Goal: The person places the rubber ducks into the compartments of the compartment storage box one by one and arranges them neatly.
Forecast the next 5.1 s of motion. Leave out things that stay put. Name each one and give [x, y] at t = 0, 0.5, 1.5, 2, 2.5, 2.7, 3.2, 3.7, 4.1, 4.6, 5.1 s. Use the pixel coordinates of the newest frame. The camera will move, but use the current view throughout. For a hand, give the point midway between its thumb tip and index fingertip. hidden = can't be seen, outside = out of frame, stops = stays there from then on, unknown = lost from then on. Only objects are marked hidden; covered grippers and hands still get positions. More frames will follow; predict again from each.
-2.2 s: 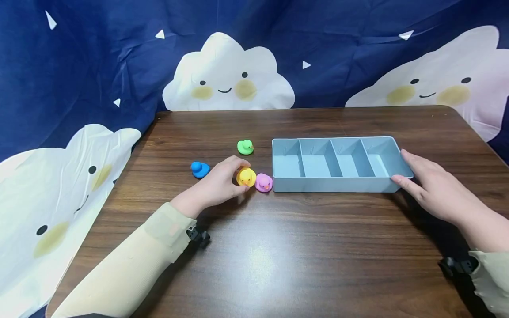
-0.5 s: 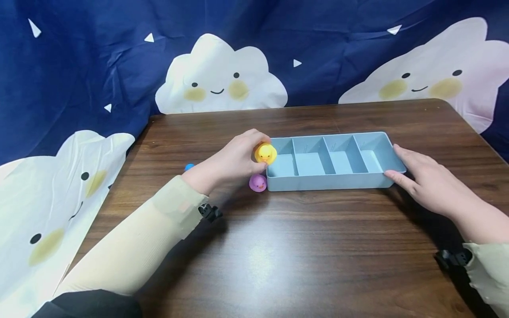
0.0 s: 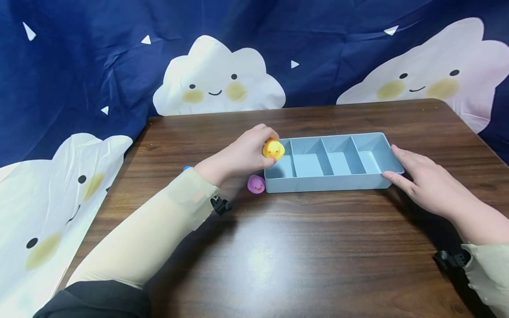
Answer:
yellow rubber duck: [274, 149] [280, 153] [283, 158] [284, 161] [284, 165] [284, 166] [282, 167] [284, 168] [285, 168] [283, 167] [280, 166]
left hand: [282, 150] [290, 154] [292, 160] [290, 164] [288, 167] [289, 167] [288, 157] [291, 162] [288, 163] [285, 164] [286, 151]

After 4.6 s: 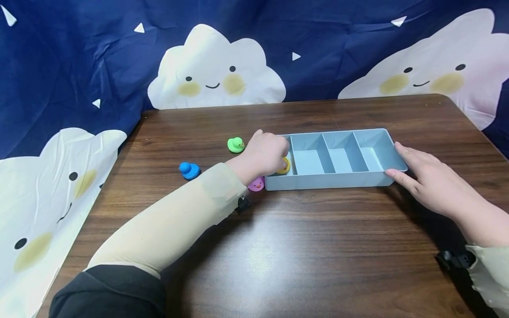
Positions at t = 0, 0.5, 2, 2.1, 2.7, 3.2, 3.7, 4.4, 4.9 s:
left hand: [286, 162] [287, 148] [273, 150] [282, 150] [288, 159] [289, 157] [272, 148] [262, 179] [262, 183]

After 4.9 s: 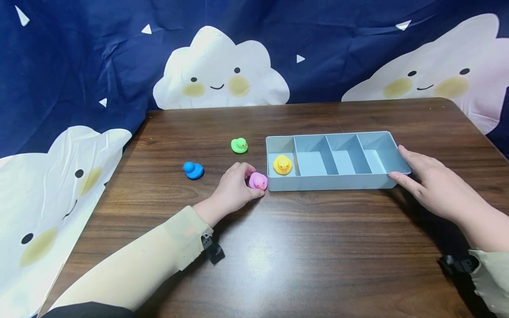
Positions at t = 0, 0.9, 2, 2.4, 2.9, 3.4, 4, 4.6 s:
pink rubber duck: [258, 181] [255, 162] [285, 145] [300, 141] [310, 143] [317, 150] [320, 155] [318, 155]
left hand: [265, 184] [262, 163] [293, 147] [307, 141] [317, 144] [324, 151] [326, 157] [325, 156]

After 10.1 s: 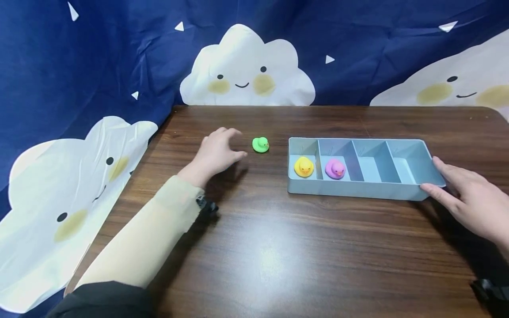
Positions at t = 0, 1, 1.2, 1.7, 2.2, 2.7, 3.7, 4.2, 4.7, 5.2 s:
green rubber duck: [260, 145] [265, 142] [269, 134] [300, 126] [307, 126] [312, 125] [343, 129] [361, 137] [371, 143] [378, 150]
left hand: [249, 145] [269, 143] [275, 137] [305, 129] [314, 128] [319, 125] [348, 129] [368, 139] [378, 146] [385, 152]

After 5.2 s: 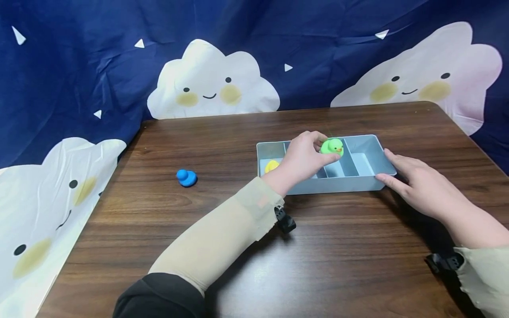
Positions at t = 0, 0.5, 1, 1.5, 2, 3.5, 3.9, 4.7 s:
green rubber duck: [332, 148] [335, 152] [338, 153] [340, 155] [341, 154] [337, 157] stops
left hand: [339, 149] [342, 152] [345, 155] [348, 156] [350, 155] [344, 158] [343, 161] [344, 162]

